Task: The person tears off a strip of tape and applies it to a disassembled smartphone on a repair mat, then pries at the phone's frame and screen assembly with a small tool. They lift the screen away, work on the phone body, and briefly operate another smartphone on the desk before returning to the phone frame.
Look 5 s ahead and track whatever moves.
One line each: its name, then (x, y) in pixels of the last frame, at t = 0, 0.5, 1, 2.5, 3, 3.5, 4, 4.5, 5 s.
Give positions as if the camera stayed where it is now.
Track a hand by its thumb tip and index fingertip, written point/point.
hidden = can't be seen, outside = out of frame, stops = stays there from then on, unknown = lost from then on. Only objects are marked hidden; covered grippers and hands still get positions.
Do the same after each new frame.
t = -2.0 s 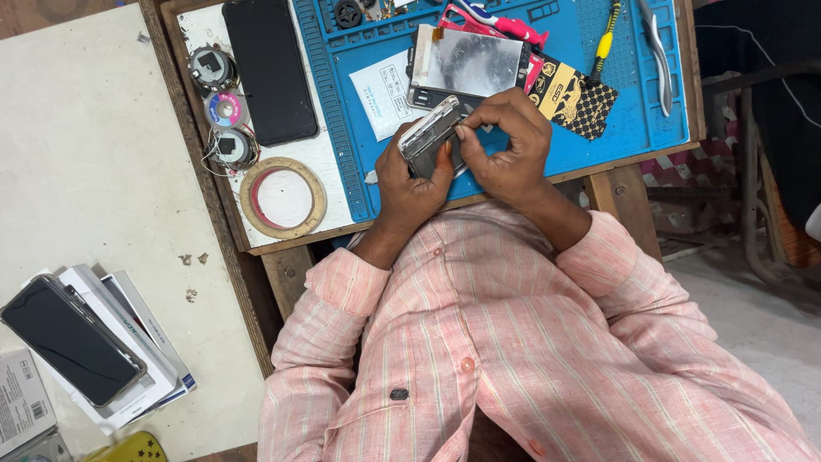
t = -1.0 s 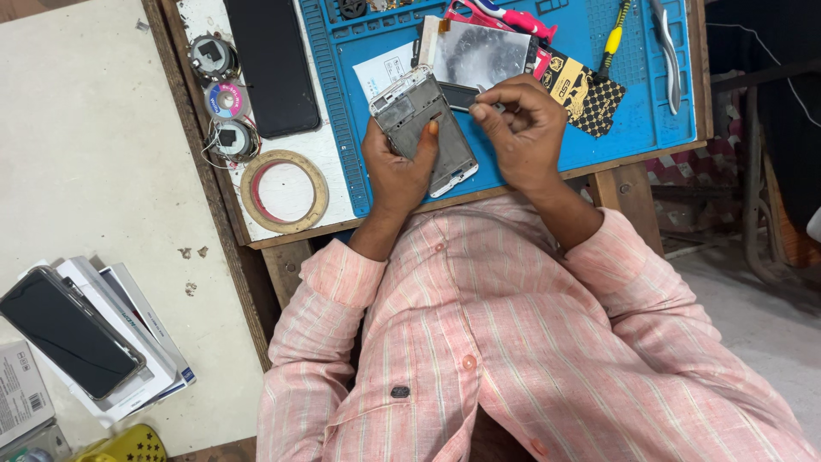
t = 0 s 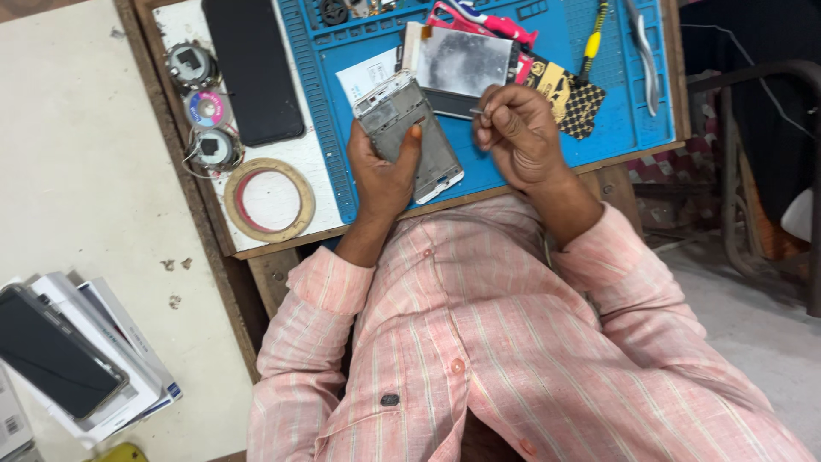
grey metal phone frame: (408, 137) (394, 138) (348, 160) (399, 164) (416, 177) (428, 183) (454, 176) (454, 157) (446, 169)
small metal scraping tool: (480, 113) (502, 133) (491, 131) (523, 90) (531, 54) (540, 15) outside (512, 33) (463, 123)
left hand: (417, 128)/(397, 108) (401, 129)/(361, 90) (273, 123)/(388, 68) (368, 108)/(420, 90) (409, 141)/(444, 102) (430, 150)/(443, 127) (437, 193)/(456, 130) (443, 165)/(443, 106) (438, 161)/(447, 123)
right hand: (505, 111)/(496, 114) (485, 132)/(489, 123) (475, 134)/(481, 124) (529, 78)/(526, 72) unknown

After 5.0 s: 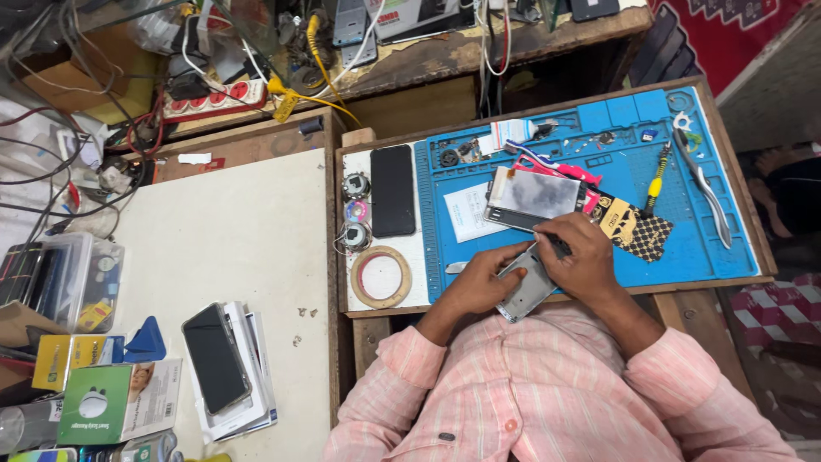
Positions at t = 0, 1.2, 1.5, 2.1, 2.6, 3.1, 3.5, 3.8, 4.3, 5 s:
grey metal phone frame: (530, 280) (535, 282) (538, 284) (536, 282) (534, 282) (532, 276) (540, 270) stops
small metal scraping tool: (544, 240) (547, 260) (553, 254) (546, 263) (543, 263) (569, 239) (537, 264) (540, 264) (527, 288) (530, 278)
left hand: (523, 272)/(533, 242) (526, 281)/(539, 250) (526, 273)/(536, 252) (526, 273)/(535, 252) (524, 273)/(533, 250) (520, 277)/(526, 249) (507, 285)/(527, 246) (510, 283)/(528, 245) (504, 287)/(524, 244) (519, 255)/(529, 234)
right hand: (539, 234)/(539, 225) (541, 257)/(543, 252) (545, 252)/(549, 249) (542, 252)/(545, 251) (539, 253)/(544, 252) (555, 238)/(557, 232) (531, 262)/(528, 254) (531, 264)/(530, 257) (523, 283)/(524, 277) (522, 274)/(524, 270)

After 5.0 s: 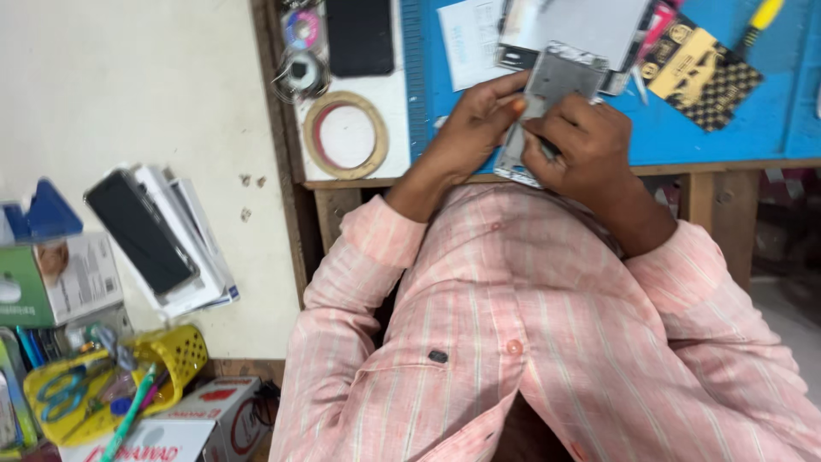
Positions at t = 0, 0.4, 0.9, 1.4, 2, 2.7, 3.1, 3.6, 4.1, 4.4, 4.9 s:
grey metal phone frame: (550, 118) (552, 117) (547, 114) (546, 114) (544, 114) (562, 88) stops
small metal scraping tool: (538, 137) (513, 169) (516, 175) (519, 163) (523, 149) (542, 126) (553, 117) (543, 123) stops
smartphone in clear case: (141, 232) (141, 232) (141, 232) (141, 232) (141, 232) (141, 232) (141, 232) (147, 219) (156, 219) (156, 219) (164, 215)
left hand: (525, 102)/(544, 70) (522, 102)/(538, 72) (520, 100)/(536, 72) (519, 99)/(535, 69) (517, 101)/(534, 71) (549, 60)/(562, 25) (466, 99)/(439, 43) (173, 200)/(123, 226) (161, 236)/(151, 247) (183, 255)/(150, 249) (205, 251)/(158, 253)
right hand: (527, 130)/(531, 126) (511, 165)/(515, 165) (506, 171)/(505, 166) (511, 159)/(511, 151) (515, 147)/(515, 143) (532, 122)/(535, 117) (544, 115)/(548, 112) (535, 120)/(536, 120) stops

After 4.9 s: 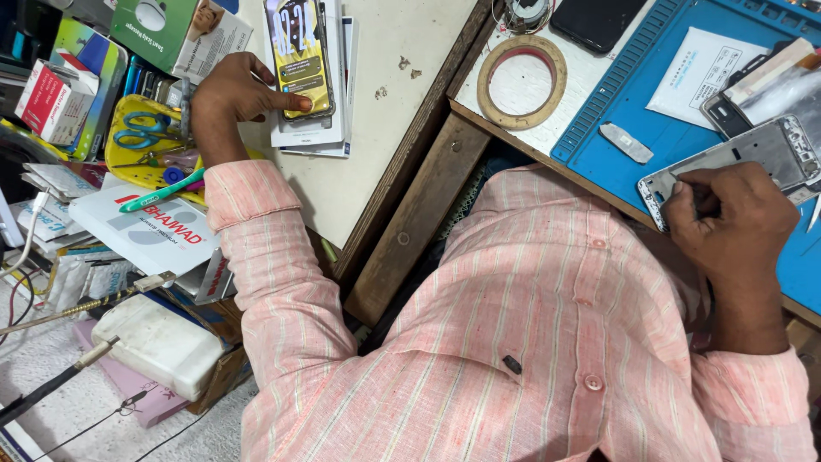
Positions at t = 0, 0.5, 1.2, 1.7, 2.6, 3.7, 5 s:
left hand: (309, 107)/(269, 83) (304, 104)/(267, 82) (299, 122)/(257, 64) (298, 90)/(261, 61) (345, 123)/(294, 38) (330, 81)/(293, 84) (350, 100)/(312, 111)

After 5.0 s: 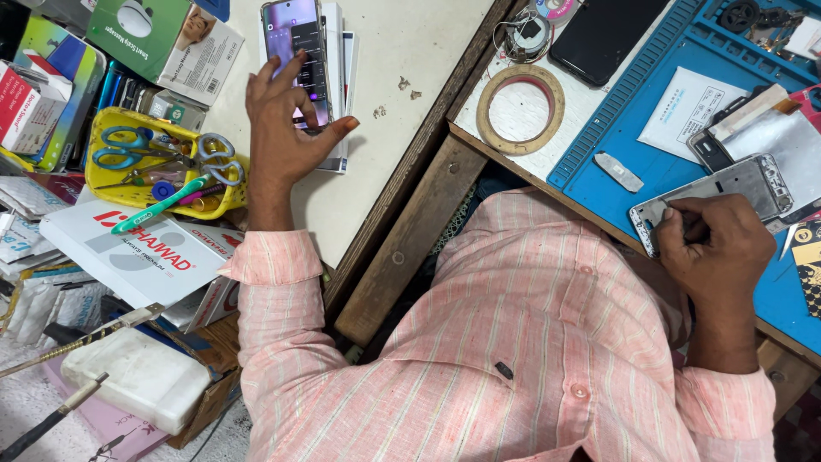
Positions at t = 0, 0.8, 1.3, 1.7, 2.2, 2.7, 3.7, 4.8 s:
smartphone in clear case: (296, 63) (296, 63) (296, 63) (296, 63) (296, 63) (296, 63) (297, 63) (316, 49)
stack of flat white boxes: (312, 87) (312, 87) (312, 87) (312, 87) (312, 87) (312, 87) (312, 87) (328, 71)
left hand: (352, 123)/(311, 132) (328, 103)/(289, 119) (352, 120)/(310, 132) (320, 96)/(280, 118) (326, 102)/(289, 121) (340, 114)/(301, 129) (349, 134)/(238, 30) (397, 101)/(329, 26)

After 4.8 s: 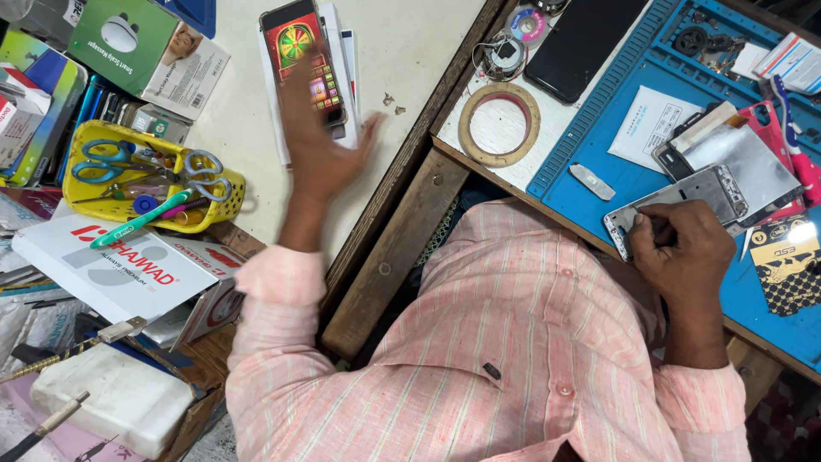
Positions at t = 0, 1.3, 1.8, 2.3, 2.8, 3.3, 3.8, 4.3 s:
grey metal phone frame: (676, 213) (658, 222) (652, 221) (632, 209) (642, 205) (638, 206) (629, 204) (644, 203)
small metal scraping tool: (650, 222) (639, 230) (645, 222) (636, 210) (645, 201) (645, 204) (614, 219) (657, 195)
stack of flat white boxes: (316, 87) (312, 106) stops
left hand: (383, 116)/(318, 45) (600, 246)/(613, 215) (608, 243)/(607, 216) (600, 232)/(605, 202) (604, 238)/(617, 195) (610, 270)/(624, 186) (610, 263)/(625, 191) (613, 264)/(631, 191)
right hand: (641, 214)/(647, 215) (634, 220)/(638, 213) (638, 217)/(644, 214) (628, 206)/(634, 198) (638, 195)/(646, 188) (637, 198)/(644, 189) (606, 214)/(617, 212) (647, 189)/(654, 187)

